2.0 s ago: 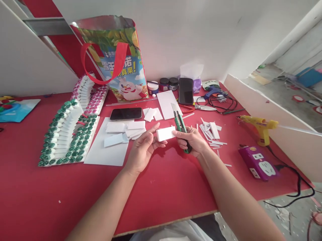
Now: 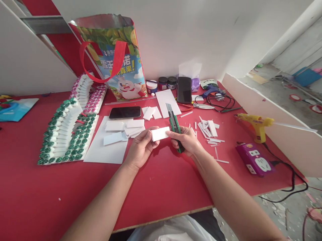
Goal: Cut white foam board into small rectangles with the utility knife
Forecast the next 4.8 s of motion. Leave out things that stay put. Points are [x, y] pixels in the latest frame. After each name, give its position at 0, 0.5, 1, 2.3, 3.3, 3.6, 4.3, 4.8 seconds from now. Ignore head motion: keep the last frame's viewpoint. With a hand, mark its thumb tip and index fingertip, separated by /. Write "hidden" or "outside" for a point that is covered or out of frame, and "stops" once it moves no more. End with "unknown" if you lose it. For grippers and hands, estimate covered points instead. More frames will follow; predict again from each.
green utility knife: [175, 126] [175, 126] [177, 124] [171, 130] [179, 125] [177, 136] [171, 135] [170, 136]
white foam board rectangle: [160, 134] [161, 134] [162, 134] [160, 142] [161, 140] [161, 140] [161, 135] [160, 135]
left hand: [152, 130]/[157, 128] [156, 137]/[157, 128] [157, 136]/[158, 128] [161, 143]/[163, 140] [161, 142]/[163, 144] [162, 143]/[163, 144] [161, 137]/[162, 139] [161, 137]/[162, 139]
right hand: [166, 131]/[173, 135] [166, 131]/[172, 134] [167, 131]/[175, 134] [164, 136]/[173, 140] [175, 131]/[181, 134] [183, 145]/[177, 139] [179, 144]/[173, 135] [180, 143]/[174, 138]

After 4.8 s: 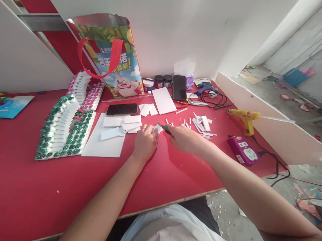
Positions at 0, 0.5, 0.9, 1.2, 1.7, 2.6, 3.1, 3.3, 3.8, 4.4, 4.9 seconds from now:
green utility knife: [166, 130] [168, 133] [171, 138] [176, 141] [168, 117] [184, 106] [181, 107] [181, 107] [150, 101] [172, 101] [158, 115]
white foam board rectangle: [156, 129] [157, 129] [157, 129] [157, 129] [153, 128] [150, 124] [131, 117] [129, 117] [156, 134] [149, 125] [147, 125]
white foam board rectangle: hidden hidden hidden hidden hidden hidden hidden hidden [152, 111] [163, 114] [154, 126]
left hand: [157, 131]/[158, 133] [159, 131]/[158, 133] [158, 131]/[159, 132] [157, 131]/[158, 133] [155, 130]/[153, 122] [149, 127]/[150, 115] [134, 120]/[126, 108] [131, 119]/[124, 107] [159, 135]/[161, 131] [152, 126]/[150, 117] [154, 126]/[149, 118]
right hand: [175, 136]/[170, 132] [179, 141]/[172, 133] [183, 149]/[175, 139] [186, 151]/[179, 142] [165, 129]/[169, 128] [178, 116]/[183, 117] [176, 117]/[180, 118] [176, 117]/[180, 118] [150, 117]/[154, 107] [159, 117]/[169, 112] [151, 132]/[157, 123]

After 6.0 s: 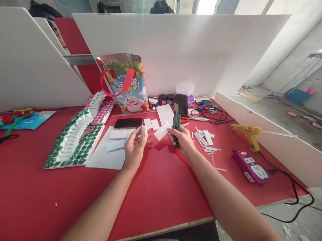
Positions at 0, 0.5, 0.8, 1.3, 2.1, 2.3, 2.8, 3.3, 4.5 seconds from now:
green utility knife: [177, 123] [167, 128] [167, 130] [168, 130] [169, 132] [165, 133] [170, 131] [172, 128] [165, 135]
white foam board rectangle: [143, 132] [155, 138] [155, 137] [155, 137] [157, 142] [156, 143] [158, 137] [159, 140] [157, 145]
left hand: [147, 133]/[143, 126] [157, 141]/[156, 130] [157, 141]/[155, 129] [157, 141]/[156, 129] [158, 145]/[160, 135] [158, 145]/[160, 134] [157, 142]/[153, 133] [159, 146]/[153, 140] [161, 149]/[162, 140]
right hand: [167, 129]/[172, 129] [161, 137]/[164, 137] [163, 135]/[163, 138] [160, 136]/[162, 137] [161, 135]/[165, 138] [158, 141]/[165, 141] [162, 137]/[168, 138] [165, 134]/[169, 137] [160, 143]/[167, 145]

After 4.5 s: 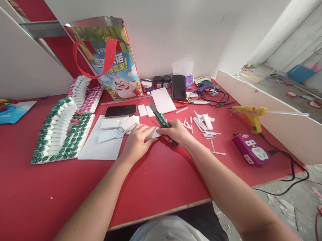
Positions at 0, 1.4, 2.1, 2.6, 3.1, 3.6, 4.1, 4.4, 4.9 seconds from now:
green utility knife: [162, 122] [162, 124] [162, 124] [162, 124] [163, 124] [162, 123] [162, 124] [172, 119] [171, 120]
left hand: [158, 137]/[158, 128] [157, 136]/[159, 135] [155, 136]/[159, 135] [157, 136]/[156, 132] [148, 140]/[153, 129] [147, 139]/[153, 130] [154, 136]/[159, 135] [155, 135]/[160, 134] [156, 135]/[162, 135]
right hand: [157, 131]/[164, 132] [164, 136]/[167, 133] [165, 136]/[166, 133] [161, 134]/[163, 132] [160, 133]/[162, 131] [158, 133]/[163, 132] [163, 134]/[164, 132] [170, 128]/[172, 127] [168, 128]/[167, 127]

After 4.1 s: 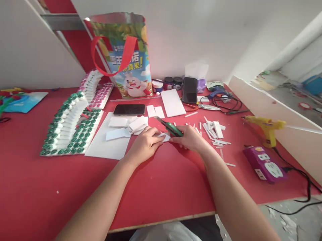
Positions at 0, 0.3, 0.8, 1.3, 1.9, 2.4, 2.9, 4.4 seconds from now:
green utility knife: [171, 129] [182, 124] [180, 125] [184, 123] [178, 136] [175, 135] [175, 136] [192, 136]
left hand: [162, 140]/[167, 139] [164, 139]/[169, 138] [164, 139]/[170, 139] [164, 139]/[169, 139] [164, 138]/[169, 137] [164, 137]/[168, 137] [164, 137]/[167, 138] [165, 140]/[169, 128]
right hand: [171, 138]/[172, 136] [179, 133]/[181, 132] [177, 133]/[176, 132] [183, 131]/[181, 129] [186, 144]/[177, 139] [184, 145]/[177, 141] [188, 146]/[180, 144] [190, 145]/[193, 146]

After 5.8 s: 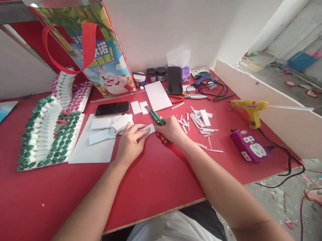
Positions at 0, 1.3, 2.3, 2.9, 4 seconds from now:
green utility knife: [156, 118] [162, 117] [159, 130] [162, 134] [159, 125]
right hand: [158, 131]/[159, 131] [164, 127]/[164, 127] [168, 137]/[163, 134] [174, 144]/[167, 136] [167, 135]/[160, 126]

